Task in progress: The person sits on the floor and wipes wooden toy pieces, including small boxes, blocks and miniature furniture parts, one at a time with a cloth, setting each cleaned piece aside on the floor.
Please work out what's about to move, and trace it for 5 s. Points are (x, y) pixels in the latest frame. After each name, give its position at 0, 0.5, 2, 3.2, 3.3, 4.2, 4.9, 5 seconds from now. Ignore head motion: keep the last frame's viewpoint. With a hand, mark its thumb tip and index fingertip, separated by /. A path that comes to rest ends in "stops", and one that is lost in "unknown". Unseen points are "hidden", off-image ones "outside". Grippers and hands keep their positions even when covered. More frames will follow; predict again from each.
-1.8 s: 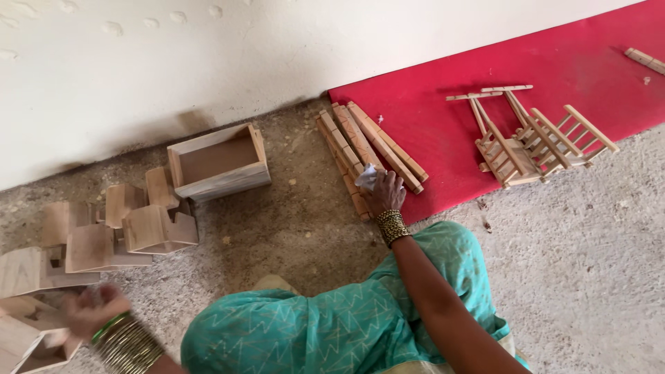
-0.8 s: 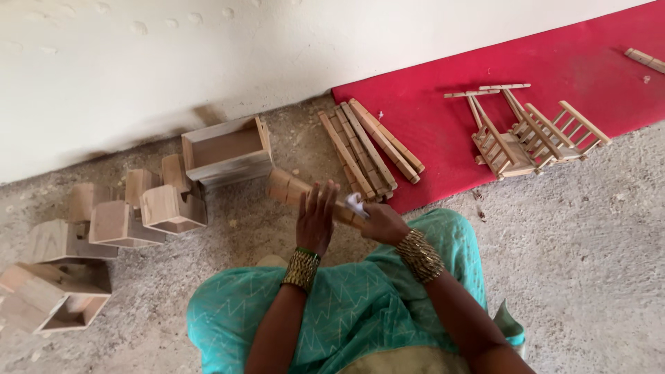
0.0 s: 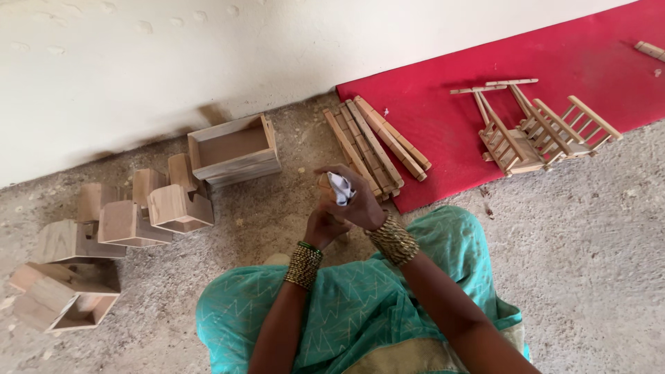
small white cloth: (340, 187) (328, 224) (316, 218) (396, 164) (396, 163) (367, 187) (365, 154) (340, 153)
pair of grooved wooden sticks: (328, 191) (290, 208) (218, 197) (151, 304) (148, 305) (150, 312) stops
greyish grooved wooden stick: (364, 151) (364, 151) (364, 151) (364, 151) (364, 151) (339, 162) (329, 181) (327, 183)
orange-brown grooved wooden stick: (349, 149) (349, 149) (349, 149) (349, 149) (349, 149) (327, 170) (319, 188) (318, 189)
left hand: (354, 227)/(344, 203) (288, 189)/(261, 176) (271, 195)/(267, 192) (169, 345)/(148, 350) (170, 344)/(146, 349) (316, 203)/(316, 179) (343, 197)/(341, 188) (338, 195)/(336, 183)
right hand: (322, 205)/(324, 170) (316, 234)/(319, 216) (311, 221)/(318, 209) (388, 169)/(400, 168) (387, 169)/(399, 167) (363, 209)/(371, 207) (367, 147)/(356, 141) (333, 156)/(328, 138)

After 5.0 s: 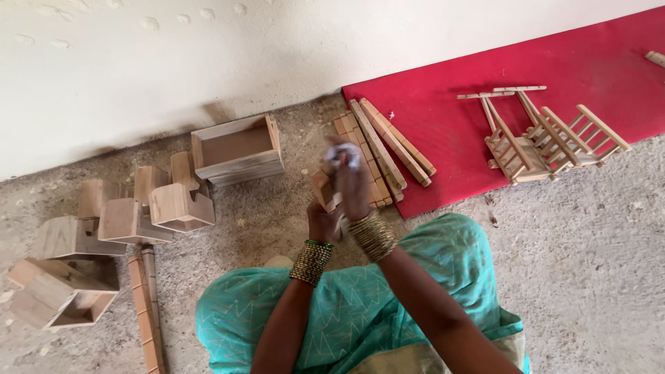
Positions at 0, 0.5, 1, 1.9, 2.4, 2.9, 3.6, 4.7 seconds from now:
small white cloth: (344, 156) (335, 186) (328, 210) hidden hidden (317, 222) hidden (367, 196)
greyish grooved wooden stick: (331, 189) (320, 180) (315, 189) (366, 171) (378, 144) (298, 212) (310, 186) (167, 317)
orange-brown grooved wooden stick: (321, 192) (314, 185) (296, 185) (353, 174) (371, 165) (348, 170) (348, 170) (348, 162)
left hand: (340, 197)/(339, 186) (327, 214)/(320, 189) (315, 188)/(302, 167) (355, 169)/(337, 147) (364, 205)/(342, 173) (258, 181)/(266, 181) (331, 190)/(331, 189) (170, 297)/(151, 298)
right hand: (337, 159)/(333, 141) (306, 195)/(321, 170) (307, 221)/(319, 191) (332, 195)/(338, 176) (365, 170)/(382, 160) (302, 227)/(307, 209) (313, 222)/(317, 204) (347, 203)/(372, 188)

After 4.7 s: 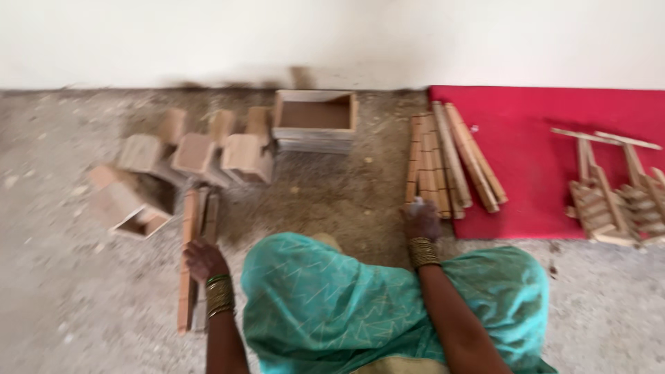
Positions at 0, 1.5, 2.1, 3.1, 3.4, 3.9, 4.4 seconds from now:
small white cloth: (418, 203) (375, 223) (428, 187) (500, 154) (419, 166) (384, 205) (402, 203)
orange-brown grooved wooden stick: (414, 163) (363, 195) (186, 121) (232, 230) (235, 250) stops
pale grooved wooden stick: (452, 154) (452, 154) (452, 154) (453, 160) (406, 181) (366, 205) (157, 139)
left hand: (207, 237)/(191, 232) (363, 182)/(343, 152) (218, 170)/(203, 171) (229, 203)/(214, 191) (348, 181)/(340, 158) (390, 203)/(381, 194) (196, 169)/(159, 165)
right hand: (395, 203)/(425, 196) (351, 219)/(360, 204) (429, 179)/(434, 181) (486, 136)/(494, 142) (403, 156)/(413, 152) (369, 197)/(374, 182) (390, 199)/(396, 191)

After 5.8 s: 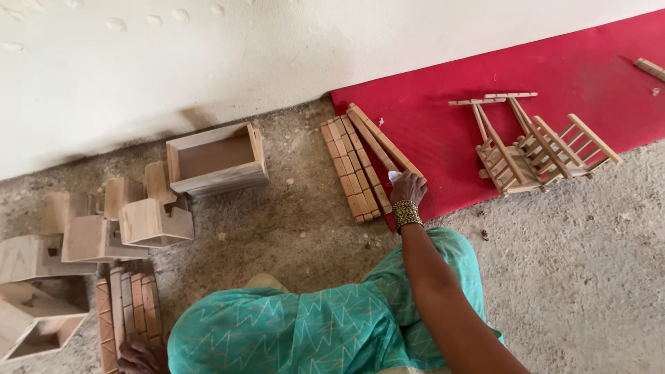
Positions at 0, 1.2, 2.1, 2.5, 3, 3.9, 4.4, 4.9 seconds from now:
small white cloth: (395, 177) (409, 175) (415, 167) (407, 156) (359, 145) (290, 235) (320, 234) (378, 168)
pair of grooved wooden sticks: (108, 320) (118, 309) (112, 265) (105, 279) stops
greyish grooved wooden stick: (127, 306) (119, 322) (127, 263) (126, 278) stops
orange-brown grooved wooden stick: (152, 309) (149, 313) (153, 258) (157, 286) stops
pale grooved wooden stick: (139, 306) (154, 302) (147, 257) (142, 286) stops
light-brown grooved wooden stick: (374, 143) (374, 143) (372, 153) (342, 147) (320, 185) (253, 215) (290, 195) (213, 194)
small pinkish wooden holder box: (100, 233) (100, 233) (109, 178) stops
left hand: (164, 309)/(107, 316) (193, 329)/(124, 344) (191, 277)/(132, 285) (237, 214)/(205, 193) (334, 193)/(329, 186) (248, 178)/(244, 173) (317, 189)/(309, 188) (264, 188)/(257, 184)
right hand: (399, 178)/(407, 169) (402, 173)/(419, 177) (404, 172)/(417, 172) (396, 164)/(404, 156) (349, 136)/(339, 137) (276, 230)/(275, 208) (301, 233)/(299, 215) (377, 163)/(375, 158)

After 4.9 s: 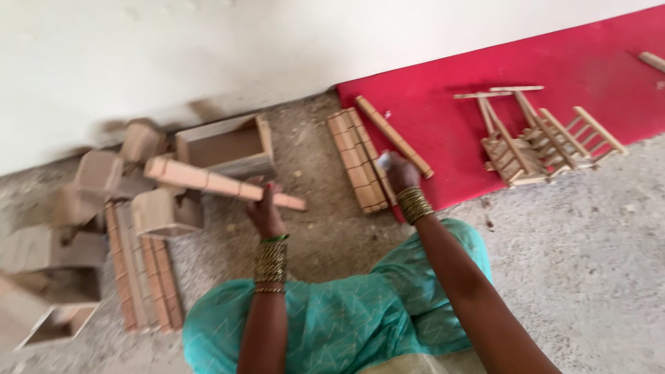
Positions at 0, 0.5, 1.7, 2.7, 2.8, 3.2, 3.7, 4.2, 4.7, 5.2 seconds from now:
small white cloth: (383, 161) (407, 166) (360, 143) (316, 162) (307, 181) (304, 193) (301, 171) (284, 181) (322, 214) (293, 218)
light-brown grooved wooden stick: (223, 185) (273, 204) (84, 236) (129, 269) stops
tan grooved wooden stick: (395, 136) (386, 127) (320, 192) (292, 193) (291, 191) (272, 181) (278, 171) (276, 173) (280, 177) (195, 183)
left hand: (272, 181)/(264, 177) (289, 192)/(284, 187) (115, 228)/(67, 243) (280, 150)/(273, 137) (275, 153)/(273, 145) (269, 174)/(260, 162) (285, 171)/(277, 157) (272, 173)/(283, 152) (303, 180)/(293, 170) (231, 187)/(248, 187)
right hand: (382, 156)/(381, 151) (410, 170)/(417, 158) (335, 144)/(342, 136) (320, 151)/(300, 138) (315, 161)/(298, 152) (294, 176)/(305, 164) (297, 172)/(288, 157) (286, 159)/(286, 159) (320, 193)/(313, 205) (295, 228)/(295, 216)

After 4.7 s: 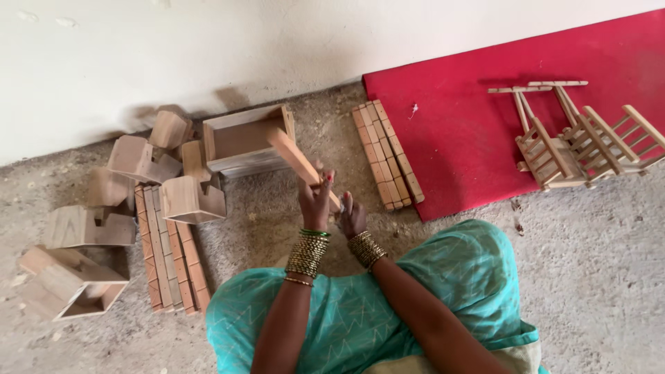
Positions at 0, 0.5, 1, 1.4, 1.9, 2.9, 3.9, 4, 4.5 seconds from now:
small white cloth: (342, 207) (313, 209) (391, 175) (419, 166) (421, 171) (430, 155) (357, 134) (332, 145) (337, 158)
tan grooved wooden stick: (303, 168) (220, 170) (100, 160) (143, 237) (168, 237) (172, 265) stops
grooved wooden stick: (400, 151) (400, 151) (400, 151) (400, 151) (390, 142) (406, 138) (345, 187) (330, 172) (335, 193)
left hand: (325, 172)/(315, 161) (254, 176)/(271, 177) (175, 187)/(142, 183) (172, 262)/(136, 255) (192, 250)/(160, 244) (266, 166)/(243, 153) (363, 184)/(356, 169) (366, 191)/(360, 174) (349, 193)/(338, 168)
right hand: (341, 186)/(334, 198) (314, 220)/(315, 208) (380, 188)/(380, 178) (414, 171)/(420, 163) (412, 173)/(426, 169) (420, 162)/(430, 154) (335, 143)/(351, 106) (314, 153)/(331, 117) (329, 162)/(331, 154)

